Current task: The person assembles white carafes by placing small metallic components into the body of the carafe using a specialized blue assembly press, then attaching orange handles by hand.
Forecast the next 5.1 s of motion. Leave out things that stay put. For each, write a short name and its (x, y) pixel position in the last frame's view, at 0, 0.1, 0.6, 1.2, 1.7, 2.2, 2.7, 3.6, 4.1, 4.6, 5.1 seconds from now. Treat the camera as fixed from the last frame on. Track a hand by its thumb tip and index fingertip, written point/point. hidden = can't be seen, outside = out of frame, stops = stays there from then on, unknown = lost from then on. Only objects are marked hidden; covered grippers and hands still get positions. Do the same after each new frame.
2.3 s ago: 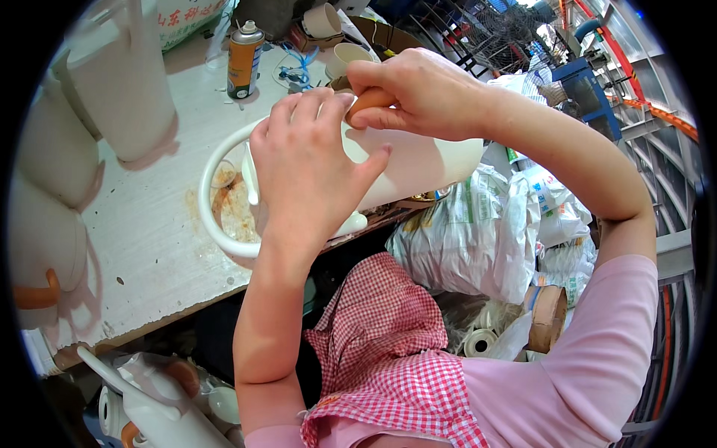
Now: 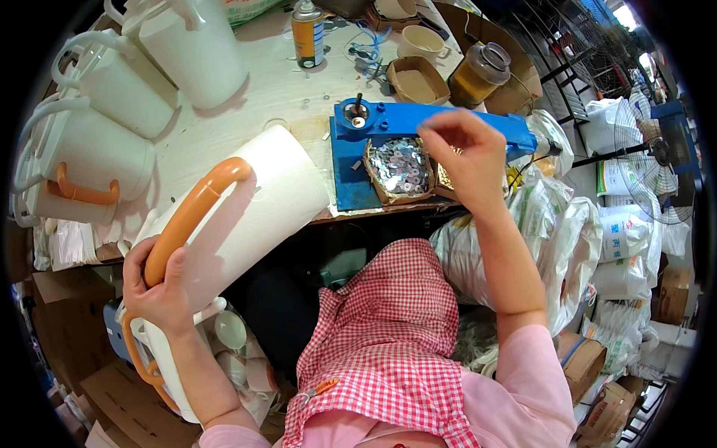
white carafe body: (237, 218) (239, 219) (240, 216) (240, 212) (245, 212) (243, 211) (239, 210) (314, 128) (320, 125) (316, 127) (322, 131)
orange handle: (193, 213) (198, 214) (198, 215) (198, 216) (194, 213) (196, 214) (197, 214) (267, 69) (278, 64) (311, 43) (325, 62)
small brass rivet: hidden (380, 103) (359, 90) (360, 92) (363, 89) (363, 89) (363, 89) (363, 89) (363, 89) (363, 89) hidden
right hand: (424, 134)/(426, 126) (387, 95)/(393, 90) (368, 90)/(373, 76) (378, 90)/(371, 80) (398, 167)/(398, 161) (414, 153)/(415, 147) (378, 92)/(380, 92) (404, 122)/(382, 109) (400, 110)/(378, 107) (387, 103)/(366, 104) (376, 101)/(356, 104)

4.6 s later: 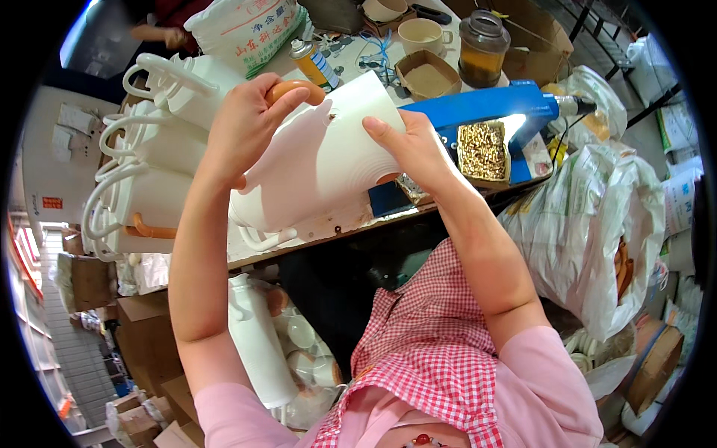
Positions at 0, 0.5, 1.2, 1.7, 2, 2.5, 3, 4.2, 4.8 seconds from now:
white carafe body: (316, 157) (319, 159) (323, 161) (335, 159) (284, 170) (459, 286) (436, 301) (403, 317) (418, 323)
orange handle: (286, 92) (302, 104) (311, 112) (315, 100) (235, 129) (382, 279) (404, 304) (394, 337) (410, 362)
white round base cap: hidden hidden hidden hidden hidden hidden hidden (500, 232) (546, 243)
left hand: (300, 92)/(288, 100) (314, 106)/(301, 113) (323, 119)/(294, 120) (322, 103)/(310, 106) (245, 129)/(247, 121) (390, 297)/(387, 269) (404, 319)/(399, 289) (388, 354)/(384, 321) (397, 371)/(391, 351)
right hand: (367, 118)/(361, 122) (360, 119)/(356, 122) (366, 121)/(360, 127) (370, 118)/(375, 124) (447, 261)/(468, 246) (525, 349)/(525, 353) (543, 358)/(543, 353) (494, 300)/(496, 245) (529, 153)/(495, 160)

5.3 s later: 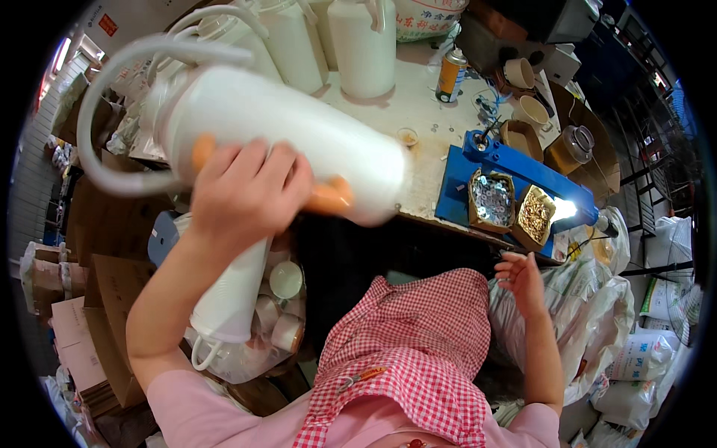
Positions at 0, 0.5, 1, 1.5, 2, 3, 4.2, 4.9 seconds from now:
white carafe body: (286, 137) (250, 86) (270, 104) stops
orange handle: (269, 179) (254, 110) (261, 128) stops
white carafe body: (363, 47) (363, 47) (359, 43) (404, 159) (416, 287) (405, 290) (405, 276) (406, 275)
white round base cap: (390, 181) (337, 160) (300, 147) stops
small brass rivet: hidden hidden hidden hidden hidden (543, 219) (488, 122) (485, 125)
left hand: (283, 175)/(291, 165) (304, 143)/(317, 127) outside unknown
right hand: (532, 250)/(504, 256) (496, 276)/(477, 279) (450, 284)/(439, 279) (523, 286)/(534, 244) (510, 287)/(512, 286) (541, 225)/(540, 224) (502, 117)/(498, 118) (492, 123)/(490, 123)

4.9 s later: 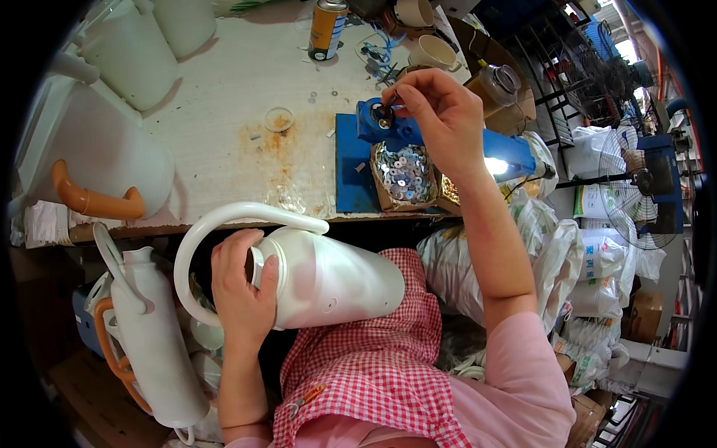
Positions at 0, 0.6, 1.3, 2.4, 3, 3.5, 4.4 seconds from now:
white carafe body: (328, 280) (331, 284) (335, 286) (274, 279) (347, 135) (413, 130) (415, 135)
left hand: (269, 259)/(257, 234) (272, 265)/(257, 238) (278, 272)/(260, 240) (131, 331)/(139, 303) (145, 140)/(172, 119) (280, 96)/(294, 88) (291, 99)/(305, 100)
right hand: (402, 87)/(398, 86) (407, 176)/(407, 173) (431, 122)/(437, 118) (374, 274)/(375, 249) (477, 125)/(462, 107) (519, 148)/(510, 132) (515, 148)/(505, 134)

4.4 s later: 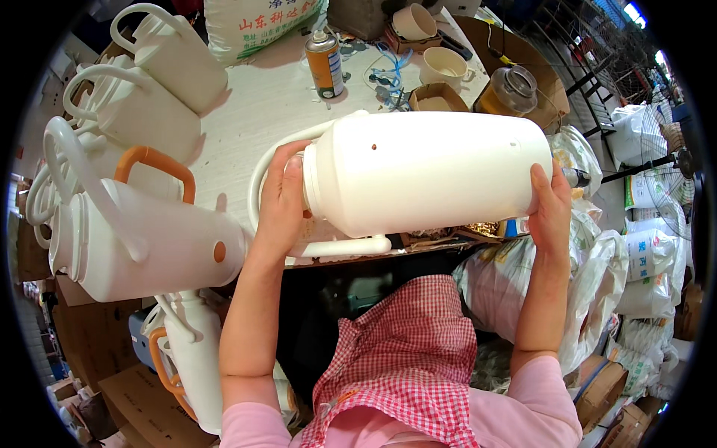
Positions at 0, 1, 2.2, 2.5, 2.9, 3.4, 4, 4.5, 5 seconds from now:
white carafe body: (423, 171) (425, 152) (459, 174) (450, 166) (454, 174) (445, 190) (443, 191) (438, 189) (448, 193)
orange handle: hidden hidden (504, 320) (493, 335) (472, 359) (500, 148) (489, 135) (475, 145) (406, 117)
left hand: (296, 157)/(314, 151) (354, 138)/(346, 103) (409, 164)/(389, 120) (409, 159)/(385, 116) (413, 166)/(390, 121) (425, 163)/(392, 119) (429, 162)/(397, 121) (429, 162)/(398, 124) (424, 169)/(398, 125)
right hand: (537, 165)/(527, 149) (551, 273)/(560, 267) (507, 319)/(500, 300) (454, 382)/(436, 374) (456, 345)/(445, 326) (408, 127)/(427, 123) (396, 115)/(424, 112) (403, 112)/(426, 122) (393, 137)/(416, 110)

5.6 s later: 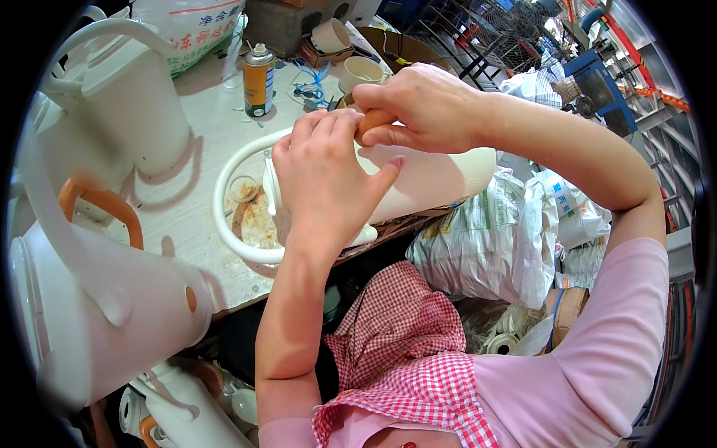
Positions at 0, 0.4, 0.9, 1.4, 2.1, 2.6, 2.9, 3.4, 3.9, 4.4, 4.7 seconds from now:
white carafe body: (409, 185) (407, 173) (395, 159) (363, 145) (310, 320) (321, 313) (328, 314) (331, 317) (318, 320) stops
orange handle: (379, 118) (370, 107) (436, 106) (345, 39) (218, 312) (237, 308) (244, 313) (247, 325) (228, 324) (207, 332) (218, 321)
small brass rivet: hidden hidden hidden hidden hidden hidden (346, 120) (345, 130) (328, 127) stops
left hand: (389, 160)/(356, 115) (380, 148)/(353, 106) (425, 126)/(396, 101) (307, 61)/(286, 60) (225, 366)/(199, 360) (241, 356)/(212, 351) (248, 358)/(215, 354) (253, 372)/(216, 366) (234, 384)/(202, 376) (225, 406)/(193, 384) (231, 397)/(192, 374)
right hand: (369, 140)/(385, 111) (360, 126)/(373, 103) (461, 128)/(454, 130) (492, 162)/(482, 164) (413, 179)/(413, 180) (424, 178)/(430, 172) (376, 129)/(379, 116) (361, 127)/(374, 121) (386, 136)/(389, 128) (371, 201)/(368, 196) (381, 197)/(377, 192)

